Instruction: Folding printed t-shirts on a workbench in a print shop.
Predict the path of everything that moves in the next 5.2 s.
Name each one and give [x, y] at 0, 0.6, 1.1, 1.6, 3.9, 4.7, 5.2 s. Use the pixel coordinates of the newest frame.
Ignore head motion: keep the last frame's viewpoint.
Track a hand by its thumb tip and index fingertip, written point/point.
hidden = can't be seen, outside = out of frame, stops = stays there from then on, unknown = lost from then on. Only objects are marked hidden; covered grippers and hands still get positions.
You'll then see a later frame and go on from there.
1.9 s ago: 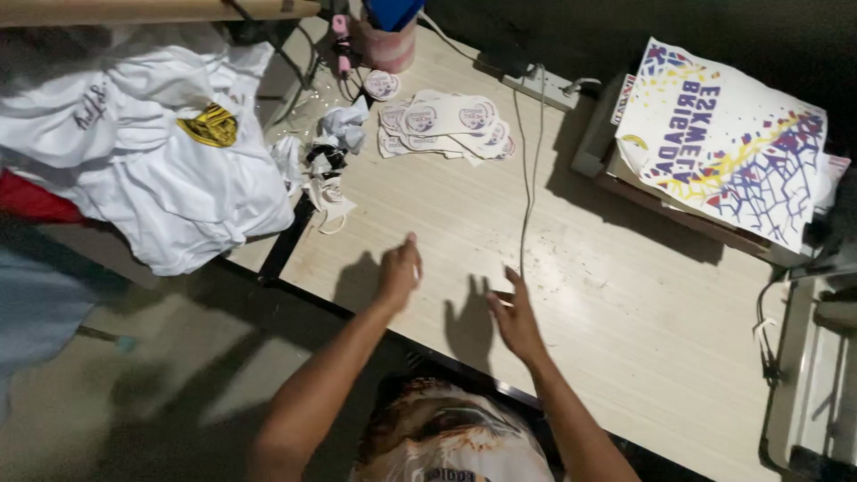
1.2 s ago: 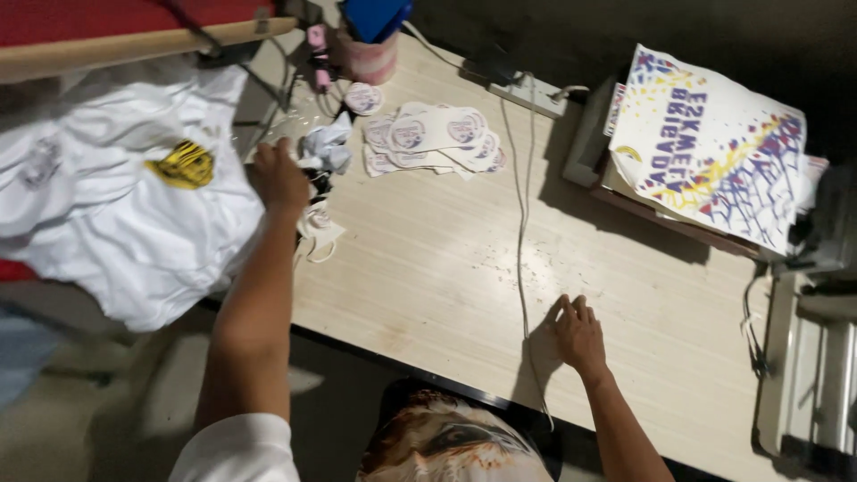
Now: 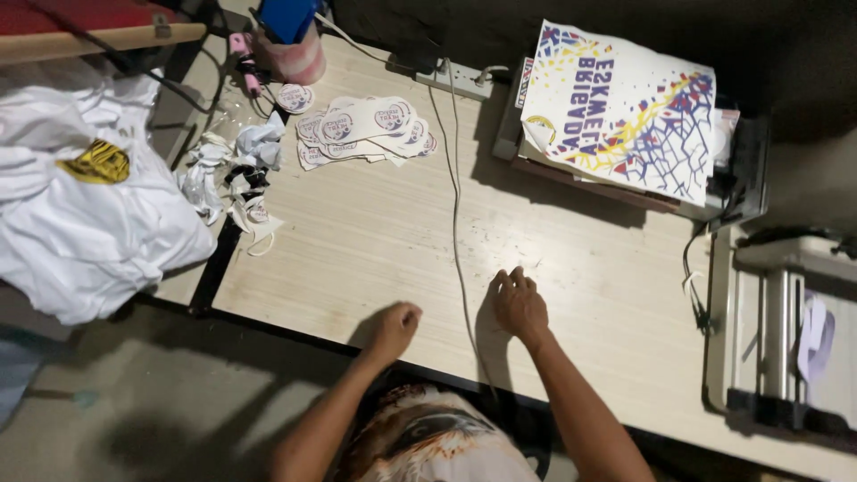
white t-shirt with round yellow seal and black lettering: [34, 145] [34, 145] [34, 145] [112, 199] [547, 278] [608, 253] [607, 261]
left hand: [415, 315]/[417, 313] [386, 289]/[375, 302] [0, 217]/outside outside [348, 193]/[360, 167] [559, 119]/[603, 103] [380, 120]/[400, 108]
right hand: [499, 298]/[502, 272] [513, 276]/[521, 277] [325, 234]/[328, 222] [127, 246]/[132, 223] outside outside outside

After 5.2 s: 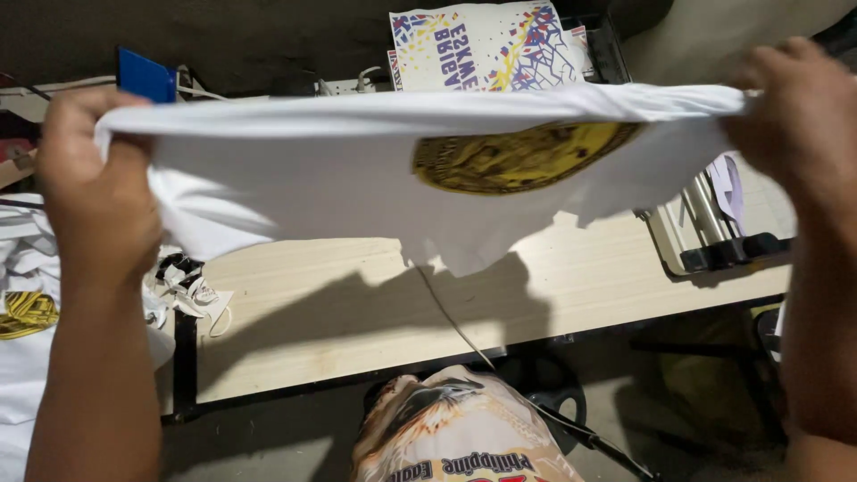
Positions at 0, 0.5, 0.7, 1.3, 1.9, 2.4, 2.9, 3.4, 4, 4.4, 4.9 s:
white t-shirt with round yellow seal and black lettering: [435, 167] [564, 211] [522, 223] [551, 190] [434, 269] [431, 274] [433, 275] [423, 262] [410, 250] [422, 240] [427, 234]
left hand: [134, 133]/[139, 115] [300, 252]/[289, 200] [452, 272]/[446, 184] [321, 257]/[331, 226] [282, 342]/[293, 325] [281, 356]/[299, 344] [136, 219]/[169, 231] [220, 252]/[238, 240] [170, 229]/[192, 215] [162, 212]/[185, 198] [143, 211]/[151, 201]
right hand: [720, 131]/[731, 93] [697, 131]/[665, 91] [552, 188]/[508, 160] [760, 145]/[729, 115] [595, 343]/[575, 325] [589, 356]/[581, 334] [664, 268]/[646, 260] [605, 213]/[593, 223] [624, 218]/[619, 226] [666, 198]/[666, 215] [707, 180]/[697, 185]

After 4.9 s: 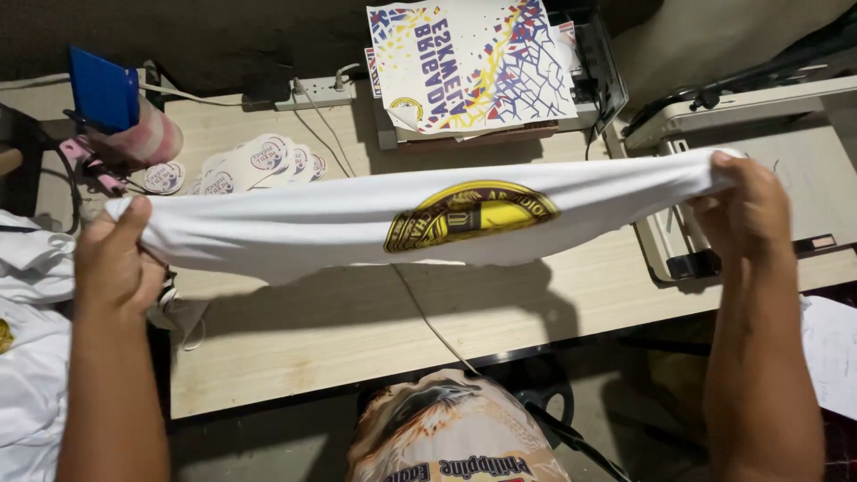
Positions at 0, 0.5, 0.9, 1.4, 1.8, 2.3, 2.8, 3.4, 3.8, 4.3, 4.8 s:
white t-shirt with round yellow seal and black lettering: [428, 221] [445, 194] [446, 160] [443, 199] [421, 244] [428, 254] [429, 256] [432, 256] [432, 256] [431, 263] [430, 254]
left hand: [141, 203]/[148, 193] [132, 166]/[149, 160] [144, 96]/[159, 105] [216, 248]/[213, 255] [276, 298]/[263, 305] [280, 301]/[269, 311] [278, 312]/[262, 331] [288, 270]/[281, 263] [322, 215]/[314, 197] [315, 212]/[312, 205] [279, 212]/[278, 207]
right hand: [715, 161]/[704, 167] [785, 124]/[764, 136] [739, 47]/[719, 55] [674, 214]/[668, 228] [575, 283]/[581, 295] [577, 292]/[586, 301] [583, 293]/[595, 298] [557, 262]/[566, 256] [518, 217]/[522, 201] [515, 175]/[522, 167] [558, 187]/[563, 189]

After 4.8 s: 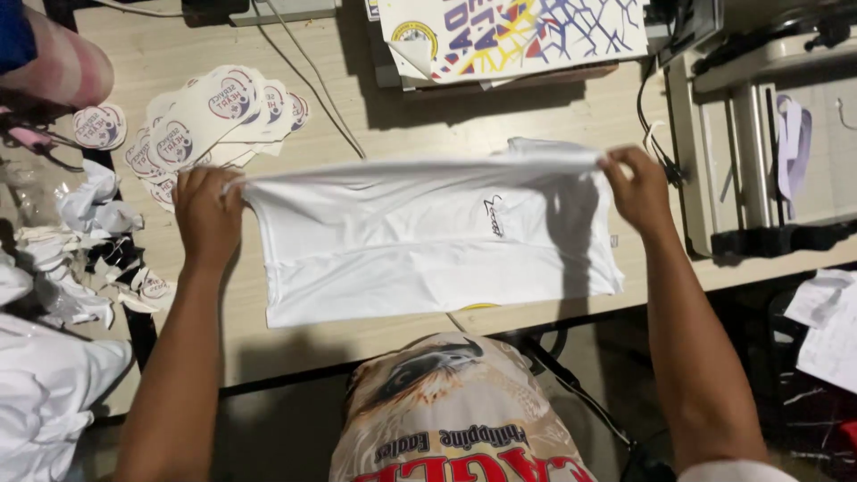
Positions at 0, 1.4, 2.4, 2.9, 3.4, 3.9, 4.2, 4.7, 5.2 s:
white t-shirt with round yellow seal and black lettering: [431, 234] [432, 244] [437, 237] [493, 237] [498, 233] [502, 244] stops
left hand: [240, 189]/[236, 183] [270, 271]/[271, 250] [283, 256]/[260, 247] [435, 278]/[430, 245] [368, 274]/[365, 263] [393, 218]/[389, 196] [391, 207]/[381, 199] [431, 281]/[418, 234] [431, 283]/[417, 233]
right hand: [601, 161]/[606, 160] [519, 248]/[523, 232] [415, 288]/[412, 280] [449, 238]/[441, 244] [481, 247]/[481, 241] [485, 231]/[497, 211] [481, 212]/[491, 197] [452, 270]/[454, 258] [450, 262]/[453, 257]

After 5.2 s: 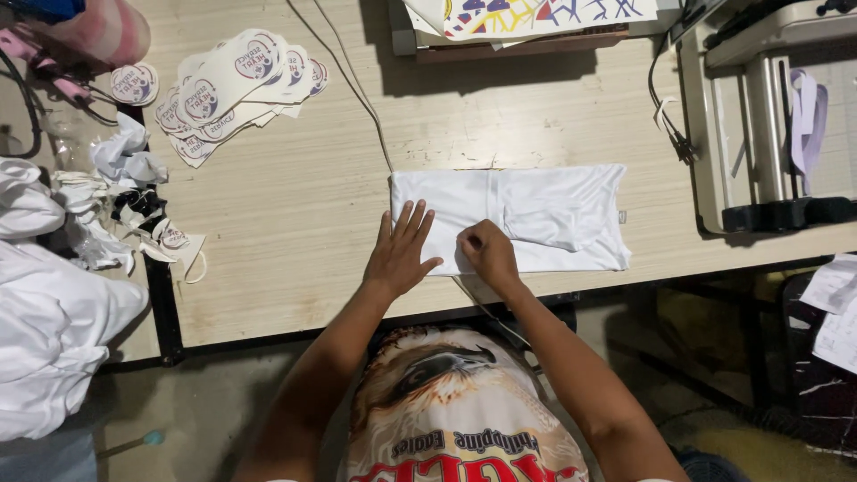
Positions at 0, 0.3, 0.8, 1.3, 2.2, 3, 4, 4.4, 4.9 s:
white t-shirt with round yellow seal and black lettering: [508, 220] [508, 220] [508, 220] [508, 220] [509, 219] [511, 221] [551, 223] stops
left hand: [442, 261]/[429, 212] [443, 261]/[430, 212] [415, 245]/[392, 212] [411, 245]/[389, 221] [399, 275]/[404, 270] [422, 261]/[417, 220] [561, 245]/[539, 197] [511, 265]/[511, 242] [541, 250]/[544, 209]
right hand: [461, 241]/[464, 236] [450, 244]/[452, 237] [499, 231]/[506, 243] [448, 237]/[449, 234] [460, 269]/[465, 263] [443, 189]/[425, 201] [594, 209]/[546, 210] [597, 227]/[588, 221] [599, 208]/[618, 186]

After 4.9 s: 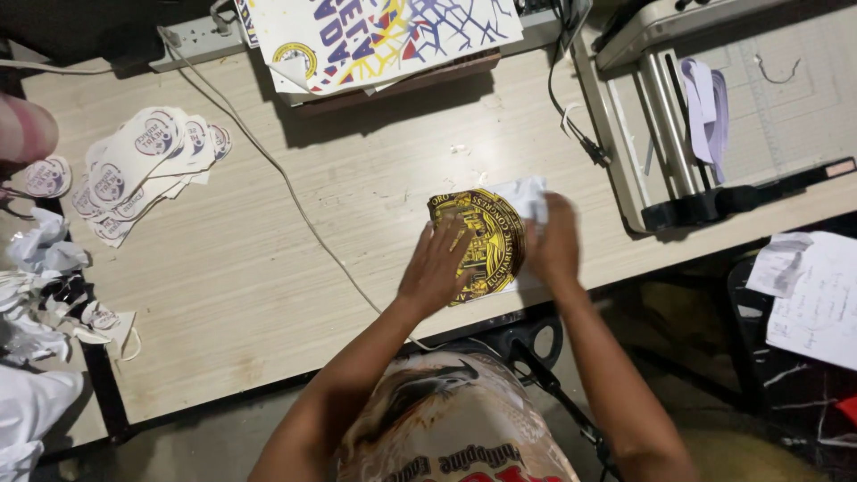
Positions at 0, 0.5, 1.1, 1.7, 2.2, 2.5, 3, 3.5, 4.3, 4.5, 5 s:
white t-shirt with round yellow seal and black lettering: [489, 241] [497, 242] [501, 238] [467, 242] [409, 239] [394, 248] outside outside outside stops
left hand: [474, 269]/[470, 229] [478, 264]/[455, 212] [481, 239]/[473, 218] [493, 328]/[498, 284] [369, 258]/[365, 217] [354, 243]/[350, 203] outside [337, 35]/outside [373, 75]/[358, 38] [341, 149]/[330, 127] [163, 302]/[154, 306]
right hand: [528, 218]/[544, 193] [490, 228]/[518, 190] [508, 237]/[524, 225] [526, 217]/[477, 211] [497, 202]/[439, 193] [468, 227]/[445, 227] outside [426, 7]/outside outside [437, 103]/[432, 111] [351, 208]/[352, 211]

